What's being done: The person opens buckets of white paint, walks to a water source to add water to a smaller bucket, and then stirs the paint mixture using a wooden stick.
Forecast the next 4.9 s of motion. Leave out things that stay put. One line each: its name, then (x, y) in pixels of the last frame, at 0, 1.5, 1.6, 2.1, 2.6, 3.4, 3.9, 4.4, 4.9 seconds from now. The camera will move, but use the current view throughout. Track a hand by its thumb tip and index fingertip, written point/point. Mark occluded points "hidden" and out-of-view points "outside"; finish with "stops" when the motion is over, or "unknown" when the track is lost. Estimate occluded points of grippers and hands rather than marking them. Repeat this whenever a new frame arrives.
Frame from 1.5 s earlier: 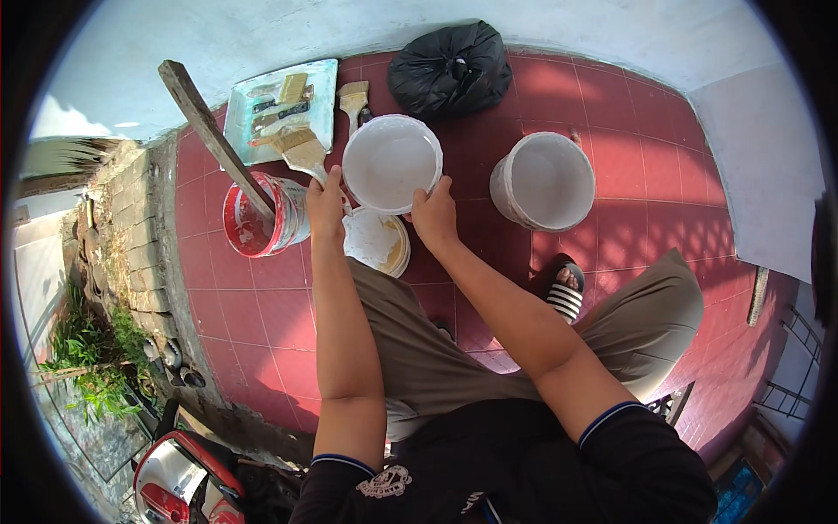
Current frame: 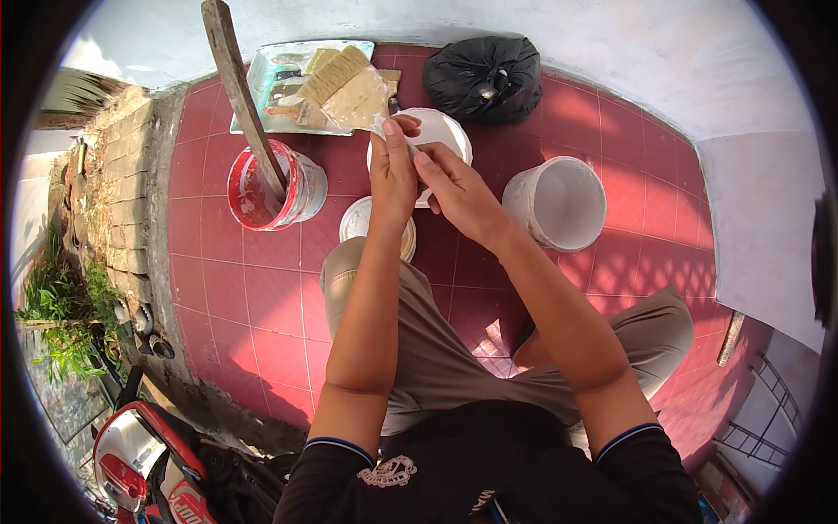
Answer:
wide paintbrush with pale handle: (364, 105) (428, 108) (377, 118) (207, 244) (200, 250) (306, 126) (374, 96) stops
long wooden stirring stick: (244, 105) (244, 105) (244, 105) (243, 133) (210, 148) (717, 203) (680, 236) (677, 245) (674, 235)
left hand: (386, 118)/(413, 127) (449, 125)/(471, 143) (401, 122)/(433, 127) (222, 233)/(251, 219) (212, 236)/(237, 220) (322, 123)/(349, 122) (398, 101)/(423, 106) stops
right hand: (424, 153)/(410, 157) (485, 142)/(466, 141) (438, 138)/(420, 147) (233, 116)/(261, 80) (207, 130)/(218, 107) (787, 213)/(776, 195) (618, 211)/(623, 207) (614, 226)/(618, 219) (612, 217)/(616, 209)

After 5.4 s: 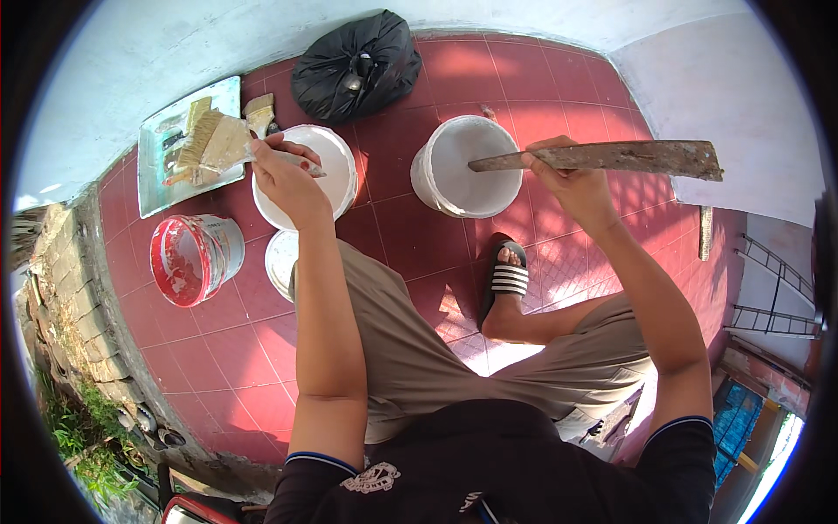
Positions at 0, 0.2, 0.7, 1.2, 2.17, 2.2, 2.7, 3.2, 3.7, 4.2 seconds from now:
long wooden stirring stick: (600, 156) (579, 164) (578, 169) (576, 170) (577, 142) (573, 146) (578, 138) (582, 140) (626, 164) (627, 173)
right hand: (523, 162)/(526, 155) (503, 165)/(506, 156) (502, 168)/(503, 158) (506, 169)/(507, 154) (511, 142)/(514, 135) (501, 148)/(503, 140) (509, 136)/(511, 131) (512, 145)/(514, 136) (558, 153)/(560, 146) (550, 167)/(553, 157)

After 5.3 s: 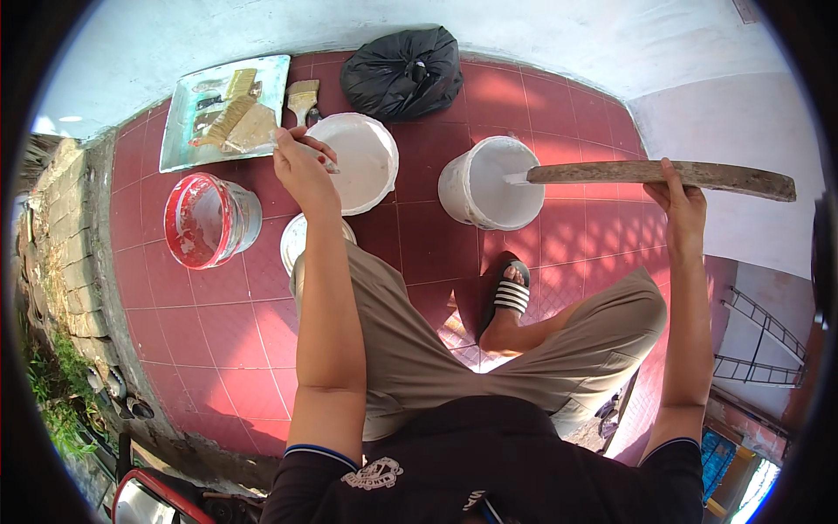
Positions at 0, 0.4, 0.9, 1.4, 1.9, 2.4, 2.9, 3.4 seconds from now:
wide paintbrush with pale handle: (258, 128) (223, 148) (110, 326) (126, 333) (140, 266) (436, 89) (635, 105) (628, 134)
long wooden stirring stick: (655, 172) (638, 168) (236, 45) (171, 129) (188, 115) stops
left hand: (279, 127)/(308, 126) (242, 144)/(272, 139) (117, 305)/(130, 276) (134, 321)/(144, 297) (152, 261)/(176, 239) (440, 134)/(445, 123) (473, 209)/(455, 211) (473, 213)/(457, 214)
right hand: (666, 160)/(662, 164) (690, 166)/(683, 168) (240, 16)/(261, 20) (163, 154)/(184, 140) (202, 136)/(221, 127) (481, 145)/(464, 159) (635, 138)/(622, 137) (632, 166)/(617, 164)

